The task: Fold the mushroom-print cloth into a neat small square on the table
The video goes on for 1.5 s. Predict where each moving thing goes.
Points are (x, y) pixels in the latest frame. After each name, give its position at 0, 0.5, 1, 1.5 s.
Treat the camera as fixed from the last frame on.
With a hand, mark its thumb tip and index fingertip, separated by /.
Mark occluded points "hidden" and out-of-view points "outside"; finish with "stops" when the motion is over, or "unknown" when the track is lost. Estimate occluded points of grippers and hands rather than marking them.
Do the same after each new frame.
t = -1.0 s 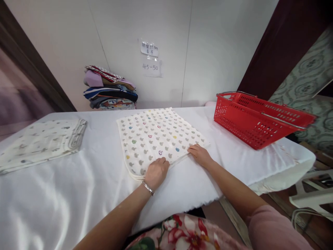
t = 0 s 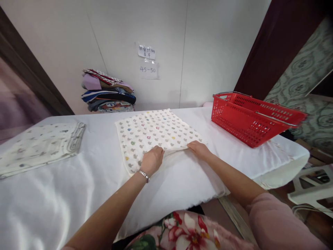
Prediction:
left hand: (163, 152)/(161, 154) (163, 152)/(161, 154) (165, 155)/(163, 157) (168, 167)/(167, 170)
right hand: (190, 148)/(186, 148) (189, 149)/(184, 149) (181, 153)/(178, 151) (189, 159)/(184, 160)

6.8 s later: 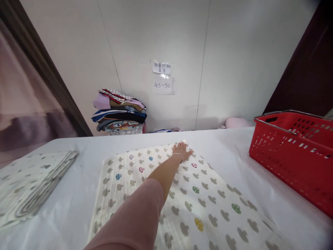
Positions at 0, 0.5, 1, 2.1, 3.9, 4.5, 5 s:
white mushroom-print cloth: (172, 186) (175, 185) (178, 195) (163, 221) (169, 183) (169, 183) (158, 197)
left hand: (193, 152)/(186, 145) (158, 156)/(154, 150) (114, 183)/(111, 174) outside (120, 144)/(114, 141) (118, 204)/(113, 190) (82, 244)/(80, 217)

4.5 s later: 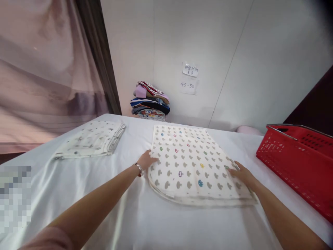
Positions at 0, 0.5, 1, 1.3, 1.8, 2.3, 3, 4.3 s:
white mushroom-print cloth: (190, 156) (186, 159) (187, 160) (188, 159) (187, 157) (187, 160) (189, 161) (180, 157)
left hand: (158, 159)/(152, 151) (142, 171)/(138, 159) (179, 198)/(180, 196) (174, 196)/(180, 193) (174, 189)/(179, 185) (174, 200)/(179, 202) (151, 198)/(156, 198) (234, 212)/(236, 207)
right hand: (229, 168)/(234, 161) (241, 191)/(240, 177) (212, 204)/(209, 201) (215, 203)/(208, 199) (214, 201)/(206, 192) (225, 209)/(215, 205) (226, 212)/(218, 205) (248, 201)/(244, 193)

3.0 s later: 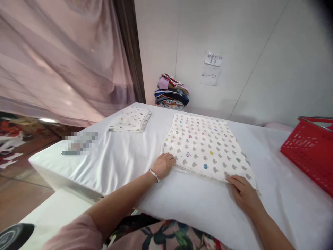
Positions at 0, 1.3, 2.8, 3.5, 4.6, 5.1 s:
white mushroom-print cloth: (204, 142) (196, 139) (201, 140) (201, 140) (195, 140) (195, 140)
left hand: (172, 163)/(175, 164) (241, 185)/(244, 183) (255, 185)/(256, 184) (224, 178)/(219, 179) (167, 131)/(167, 132) (173, 130)/(170, 132)
right hand: (234, 186)/(226, 180) (258, 183)/(256, 177) (263, 182)/(262, 176) (261, 185)/(259, 178) (237, 145)/(236, 146) (239, 144)/(240, 146)

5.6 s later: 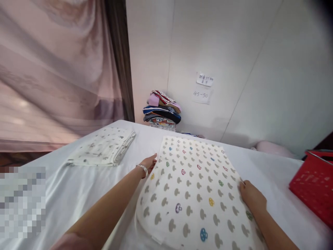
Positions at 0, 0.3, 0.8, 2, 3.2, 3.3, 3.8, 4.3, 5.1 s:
white mushroom-print cloth: (195, 178) (195, 177) (191, 175) (195, 181) (198, 203) (198, 202) (197, 202) (197, 203) (197, 205)
left hand: (160, 154)/(158, 164) (160, 162)/(157, 164) (158, 156)/(157, 164) (152, 193)/(150, 189) outside/(156, 248) (153, 249)/(156, 245) (155, 244)/(157, 238) outside/(153, 245) outside/(153, 244)
right hand: (242, 183)/(243, 189) (241, 182)/(243, 189) (236, 173)/(238, 179) (261, 227)/(267, 218) outside outside outside outside outside

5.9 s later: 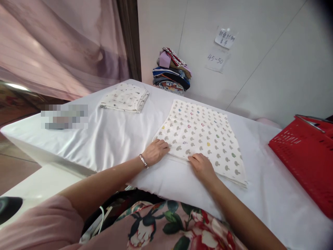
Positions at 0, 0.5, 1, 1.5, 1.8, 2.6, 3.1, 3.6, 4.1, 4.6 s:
white mushroom-print cloth: (200, 135) (201, 135) (200, 135) (200, 134) (198, 132) (196, 130) stops
left hand: (167, 151)/(168, 152) (167, 158)/(169, 154) (164, 149)/(168, 150) (161, 149)/(167, 149) (159, 151)/(164, 152) (179, 155)/(181, 158) (179, 156)/(182, 158) (180, 156)/(183, 158) (179, 156)/(183, 158) (181, 158)/(185, 159)
right hand: (194, 162)/(188, 161) (194, 165)/(188, 163) (198, 167)/(189, 161) (197, 168)/(189, 161) (197, 167)/(191, 164) (251, 182)/(246, 179) (246, 177)/(246, 183) (244, 182)/(245, 187) (242, 178)/(245, 183) (247, 172)/(249, 179)

